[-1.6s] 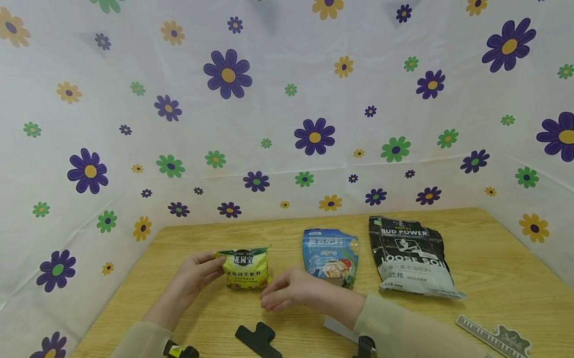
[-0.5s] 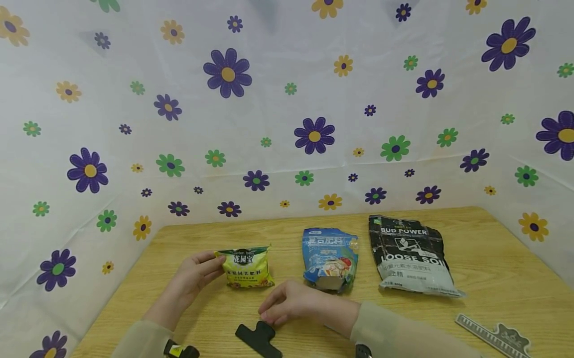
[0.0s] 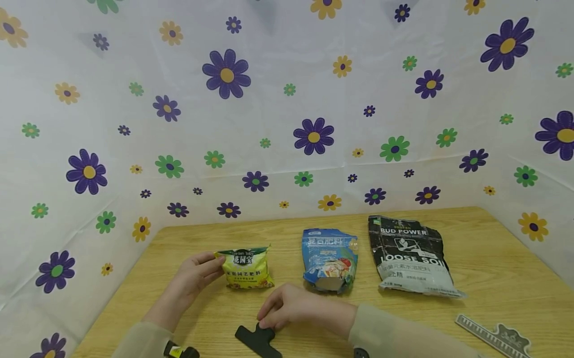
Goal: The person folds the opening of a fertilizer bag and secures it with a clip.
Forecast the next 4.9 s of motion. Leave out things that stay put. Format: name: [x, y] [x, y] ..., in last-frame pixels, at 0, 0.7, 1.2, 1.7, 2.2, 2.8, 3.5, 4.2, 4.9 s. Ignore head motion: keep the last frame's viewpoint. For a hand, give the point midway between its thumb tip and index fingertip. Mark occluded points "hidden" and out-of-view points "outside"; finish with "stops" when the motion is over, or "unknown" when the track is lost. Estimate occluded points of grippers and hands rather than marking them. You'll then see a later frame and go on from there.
black bag clip: [259, 341] [259, 341] [258, 342] [259, 341] [258, 343] [260, 340] [262, 338] [264, 333] [265, 326]
right hand: [255, 313] [253, 318] [254, 321] [255, 322] [255, 325] [255, 321] [255, 315] [253, 312] [253, 304]

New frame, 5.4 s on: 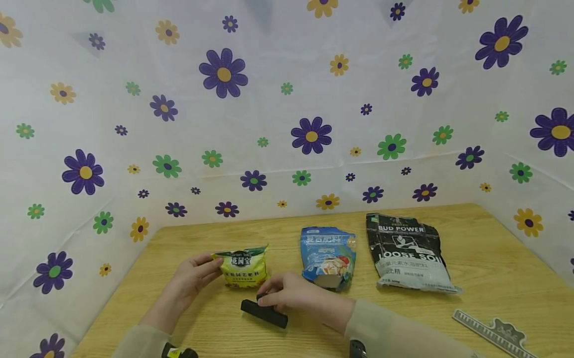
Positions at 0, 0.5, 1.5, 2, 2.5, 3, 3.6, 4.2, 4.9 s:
black bag clip: [265, 312] [265, 306] [264, 296] [264, 294] [264, 292] [262, 289] [263, 284] [261, 278] [257, 272]
right hand: [251, 291] [251, 285] [251, 275] [251, 273] [250, 271] [249, 268] [250, 263] [249, 259] [246, 253]

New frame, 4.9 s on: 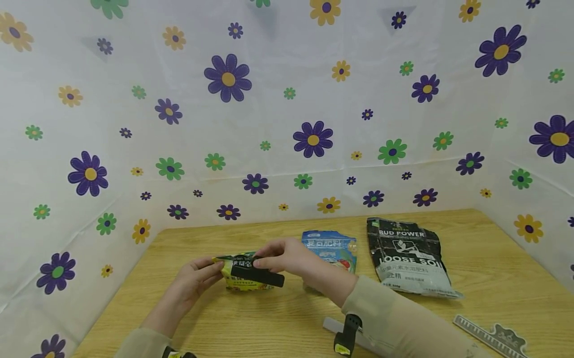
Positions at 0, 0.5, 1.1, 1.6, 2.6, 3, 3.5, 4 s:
black bag clip: [258, 274] [255, 269] [252, 264] [251, 257] [249, 255] stops
right hand: [248, 255] [246, 251] [243, 248] [241, 243] [239, 244] [237, 241] [236, 240] [236, 245]

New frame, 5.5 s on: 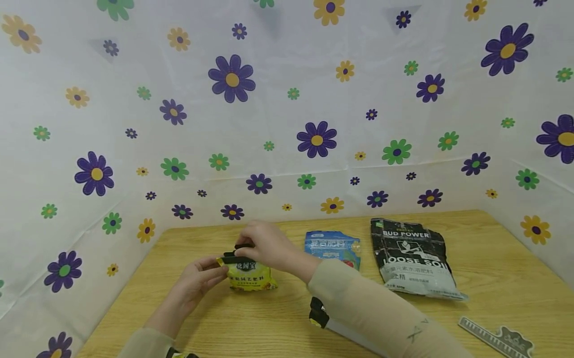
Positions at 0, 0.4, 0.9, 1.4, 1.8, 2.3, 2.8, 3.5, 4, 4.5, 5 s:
right hand: [231, 247] [228, 248] [226, 250] [228, 250] [233, 252] [243, 253] [248, 252] [253, 254] [258, 255] stops

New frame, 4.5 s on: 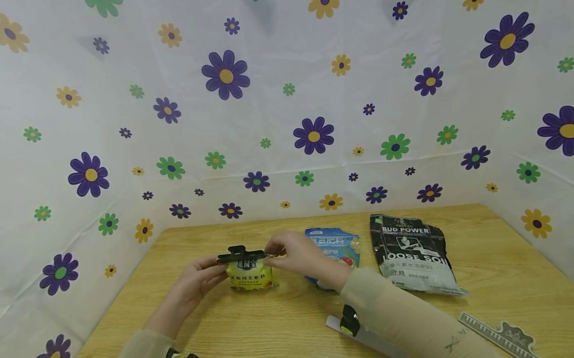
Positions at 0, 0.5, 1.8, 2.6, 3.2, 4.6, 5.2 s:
black bag clip: [239, 255] [239, 255] [241, 250] [239, 250] [239, 247] [246, 248] [249, 249]

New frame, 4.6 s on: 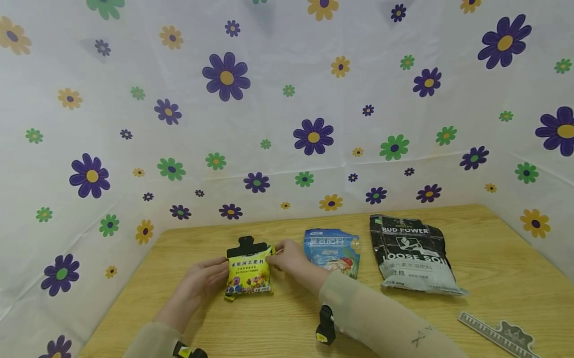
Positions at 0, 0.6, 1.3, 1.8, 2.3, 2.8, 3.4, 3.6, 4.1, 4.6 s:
left hand: [223, 256] [223, 255] [224, 254] [223, 254] [219, 259] [216, 257] [222, 251] [226, 250] [238, 245] [243, 244]
right hand: [262, 249] [263, 256] [265, 253] [266, 249] [267, 249] [271, 245] [283, 236] [286, 235] [292, 233] [298, 231]

